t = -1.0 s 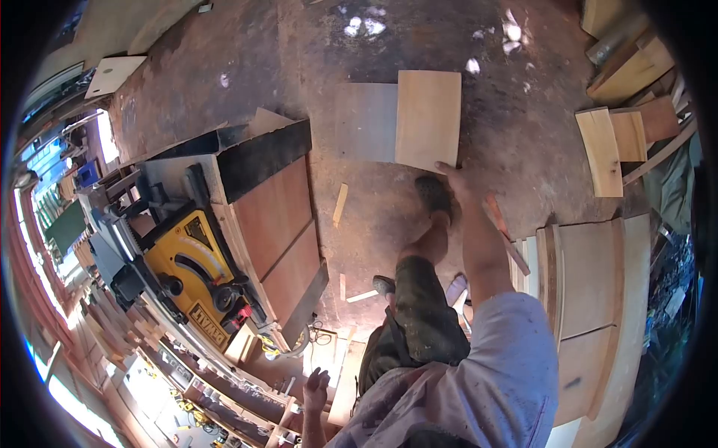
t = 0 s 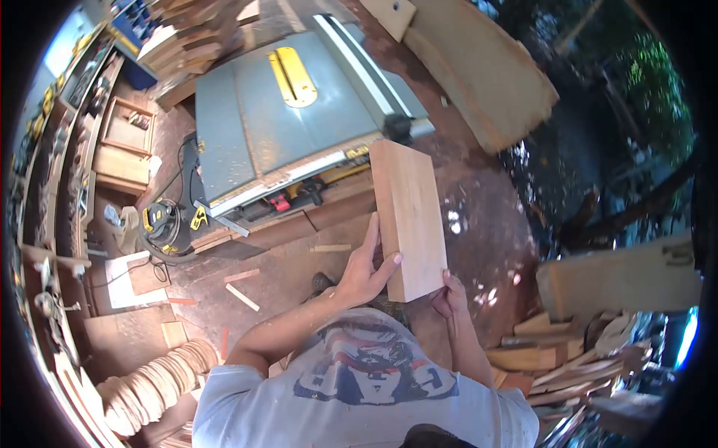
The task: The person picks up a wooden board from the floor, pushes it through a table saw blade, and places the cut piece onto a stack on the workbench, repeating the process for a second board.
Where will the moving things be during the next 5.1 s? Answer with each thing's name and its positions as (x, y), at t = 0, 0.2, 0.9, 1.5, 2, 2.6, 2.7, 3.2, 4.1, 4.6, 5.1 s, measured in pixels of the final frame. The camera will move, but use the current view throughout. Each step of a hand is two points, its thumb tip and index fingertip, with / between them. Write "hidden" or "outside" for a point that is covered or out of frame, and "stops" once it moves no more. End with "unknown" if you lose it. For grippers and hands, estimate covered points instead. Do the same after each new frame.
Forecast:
rectangular wooden board: (409, 220) (357, 187) (335, 122) (332, 126) (332, 122) (318, 105) (317, 103) (311, 91) (303, 73) (299, 65) (296, 59)
left hand: (398, 256)/(371, 213) (343, 229)/(317, 194) (328, 161)/(309, 130) (267, 216)/(283, 213) (263, 211)/(280, 208) (259, 217)/(276, 214) (259, 218)/(275, 216) (270, 213)/(281, 208) (276, 212)/(282, 206) (272, 214)/(279, 205) (271, 214)/(276, 205)
right hand: (449, 271)/(429, 265) (418, 226)/(407, 220) (368, 174)/(352, 136) (371, 168)/(347, 128) (371, 162)/(345, 124) (356, 143)/(333, 104) (354, 140)/(331, 102) (347, 127)/(325, 90) (334, 100)/(316, 69) (332, 91)/(313, 62) (327, 83)/(309, 56)

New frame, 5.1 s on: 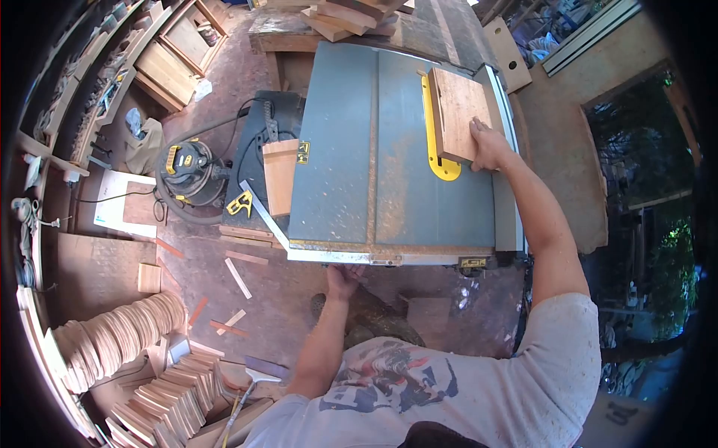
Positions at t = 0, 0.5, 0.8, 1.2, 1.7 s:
rectangular wooden board: (461, 114) (460, 102) (457, 85) (448, 51) (440, 39)
left hand: (337, 256)/(348, 250) (334, 249)/(347, 244) (321, 270)/(325, 268) (275, 367)/(272, 371) (267, 369)/(268, 369)
right hand: (478, 168)/(475, 122) (477, 154)/(474, 109) (472, 134)/(468, 91) (464, 91)/(457, 60) (441, 60)/(448, 51)

